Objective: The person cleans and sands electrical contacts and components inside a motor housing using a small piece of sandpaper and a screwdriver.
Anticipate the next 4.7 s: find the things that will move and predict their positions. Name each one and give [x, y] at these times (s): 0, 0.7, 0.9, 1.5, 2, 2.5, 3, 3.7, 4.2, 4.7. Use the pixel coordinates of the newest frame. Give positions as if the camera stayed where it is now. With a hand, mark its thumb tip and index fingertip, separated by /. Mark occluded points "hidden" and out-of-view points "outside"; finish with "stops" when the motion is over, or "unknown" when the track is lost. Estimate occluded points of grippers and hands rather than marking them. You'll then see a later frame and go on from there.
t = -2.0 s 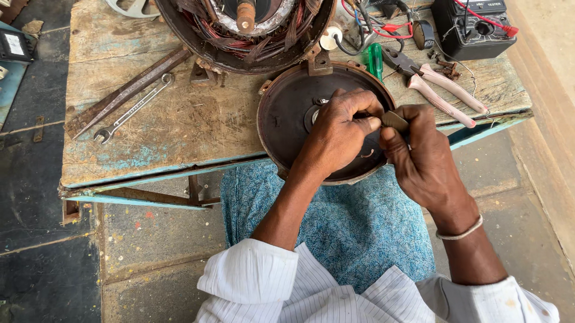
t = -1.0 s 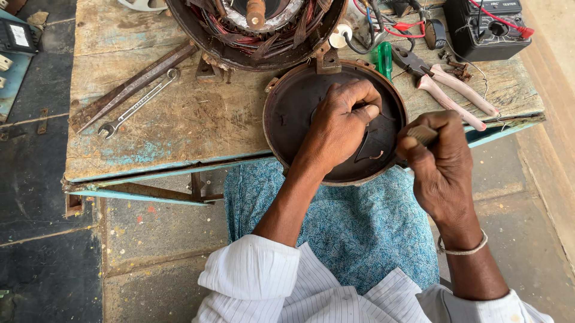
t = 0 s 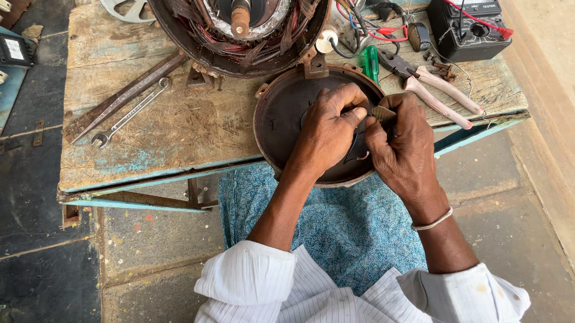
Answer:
small flat brown abrasive piece: [384, 114] [380, 114] [403, 127] [394, 121] [392, 99] [398, 104] [398, 101] [392, 99] [422, 101] [390, 121]
left hand: [363, 113]/[364, 108] [362, 112]/[363, 109] [361, 106]/[361, 104] [366, 112]/[364, 109] [369, 103]/[370, 98] [376, 109]/[377, 104] [371, 106]/[371, 96] [368, 106]/[369, 97] [365, 105]/[365, 96] [369, 109]/[375, 100]
right hand: [372, 120]/[382, 109] [369, 122]/[379, 114] [381, 128]/[395, 123] [380, 128]/[389, 125] [373, 119]/[376, 93] [388, 117]/[382, 114] [375, 113]/[384, 92] [377, 103]/[385, 102] [396, 116]/[418, 96] [375, 126]/[386, 118]

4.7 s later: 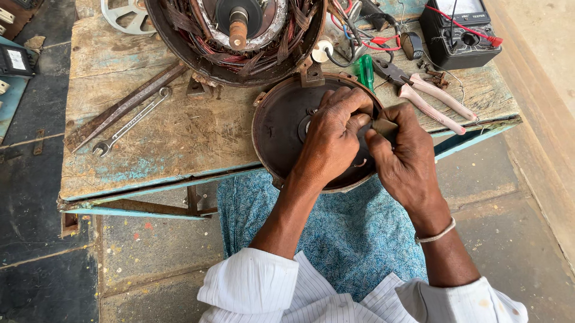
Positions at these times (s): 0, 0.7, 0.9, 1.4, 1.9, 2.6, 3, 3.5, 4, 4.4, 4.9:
small flat brown abrasive piece: [385, 127] [386, 144] [404, 120] [393, 139] [381, 129] [382, 128] [431, 139] [386, 130] [382, 138] [406, 135] [383, 151]
thin copper-tipped switch wire: [373, 117] [375, 120] [376, 120] [374, 126] hidden hidden [378, 127] [377, 131] [376, 135] [375, 138] [368, 141]
left hand: [365, 116]/[370, 107] [358, 112]/[361, 107] [365, 117]/[366, 111] [366, 121]/[367, 115] [368, 123]/[370, 118] [371, 127]/[370, 123] [366, 120]/[363, 120] [371, 126]/[361, 136] [369, 126]/[360, 136] [369, 124]/[359, 135] [365, 124]/[361, 129]
right hand: [371, 132]/[381, 125] [372, 145]/[382, 139] [381, 134]/[403, 117] [380, 144]/[389, 137] [371, 135]/[382, 124] [372, 136]/[384, 121] [415, 140]/[429, 141] [379, 139]/[386, 128] [380, 147]/[380, 132] [384, 156]/[406, 133] [380, 160]/[381, 148]

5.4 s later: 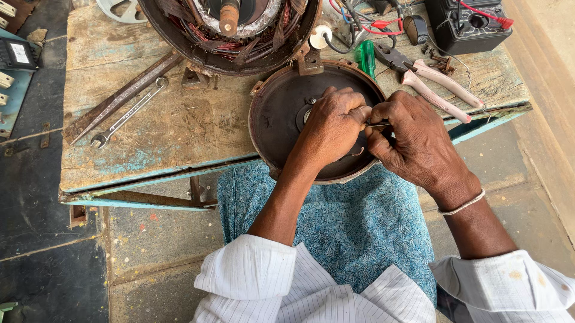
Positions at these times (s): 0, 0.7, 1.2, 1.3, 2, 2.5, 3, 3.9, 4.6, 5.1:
small flat brown abrasive piece: [379, 125] [373, 127] [385, 121] [375, 121] [379, 112] [402, 128] [408, 109] [383, 108] [383, 105] [415, 118]
thin copper-tipped switch wire: hidden hidden [370, 126] [369, 125] [367, 116] [366, 110] [375, 120] hidden hidden [377, 108]
left hand: [366, 111]/[359, 119] [363, 108]/[358, 114] [365, 107]/[358, 116] [364, 107]/[358, 114] [365, 99]/[358, 105] [359, 89]/[353, 97] [364, 111]/[370, 110] [360, 105]/[366, 102] stops
right hand: [365, 134]/[375, 117] [360, 135]/[372, 120] [371, 141]/[388, 118] [365, 130]/[377, 117] [360, 121]/[383, 109] [385, 132]/[398, 131] [398, 130]/[406, 107] [370, 113]/[379, 112] [368, 109]/[379, 106] [394, 117]/[401, 118]

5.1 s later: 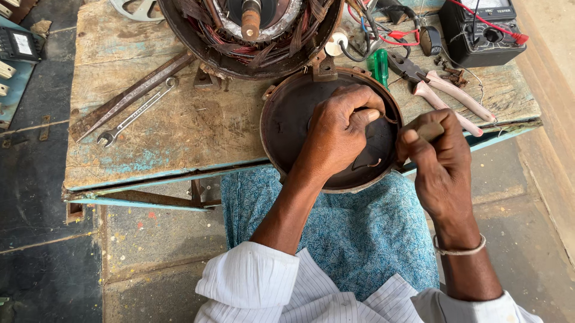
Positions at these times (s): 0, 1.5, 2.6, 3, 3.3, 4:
small flat brown abrasive piece: [429, 131] [409, 79] outside outside outside outside
thin copper-tipped switch wire: [389, 119] [362, 105] stops
sleeved motor winding lead wire: hidden [336, 22] outside outside outside outside
left hand: [373, 114]/[378, 110] [323, 46]/[325, 25] outside outside outside outside
right hand: [409, 129]/[415, 131] [406, 85]/[399, 84] outside outside outside outside

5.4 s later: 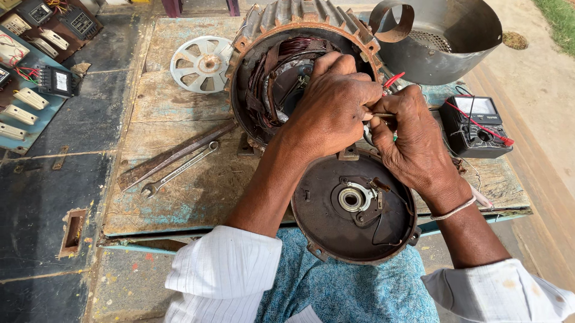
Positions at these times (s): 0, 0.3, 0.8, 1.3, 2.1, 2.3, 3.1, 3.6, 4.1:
small flat brown abrasive piece: [383, 115] [408, 144] [377, 120] [409, 127] [416, 113] [396, 105] [402, 115] [416, 123] [396, 108]
left hand: [365, 116]/[370, 113] [366, 111]/[371, 113] [365, 112]/[377, 105] [371, 114]/[369, 115] [370, 109]/[372, 109] [373, 112]/[371, 106] [363, 106]/[371, 103] [359, 109]/[370, 106] [366, 107]/[373, 101]
right hand: [371, 121]/[379, 104] [395, 149]/[403, 142] [371, 129]/[371, 110] [395, 137]/[409, 118] [398, 135]/[413, 106] [376, 112]/[389, 101] [383, 130]/[396, 108] [397, 127]/[411, 126] [381, 114]/[391, 104]

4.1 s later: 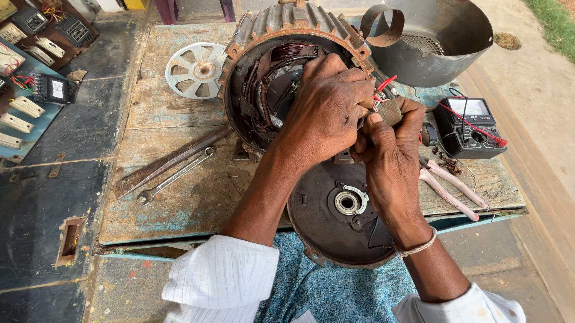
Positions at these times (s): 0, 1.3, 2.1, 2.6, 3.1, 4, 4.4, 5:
small flat brown abrasive piece: [389, 111] [403, 123] [391, 122] [386, 119] [392, 110] [398, 128] [385, 111] [416, 120]
right hand: [375, 117]/[384, 108] [389, 137]/[405, 117] [380, 142]/[393, 118] [375, 123]/[381, 122] [381, 118]/[394, 107] [386, 131]/[389, 130] [370, 114]/[377, 111] [404, 120]/[406, 125]

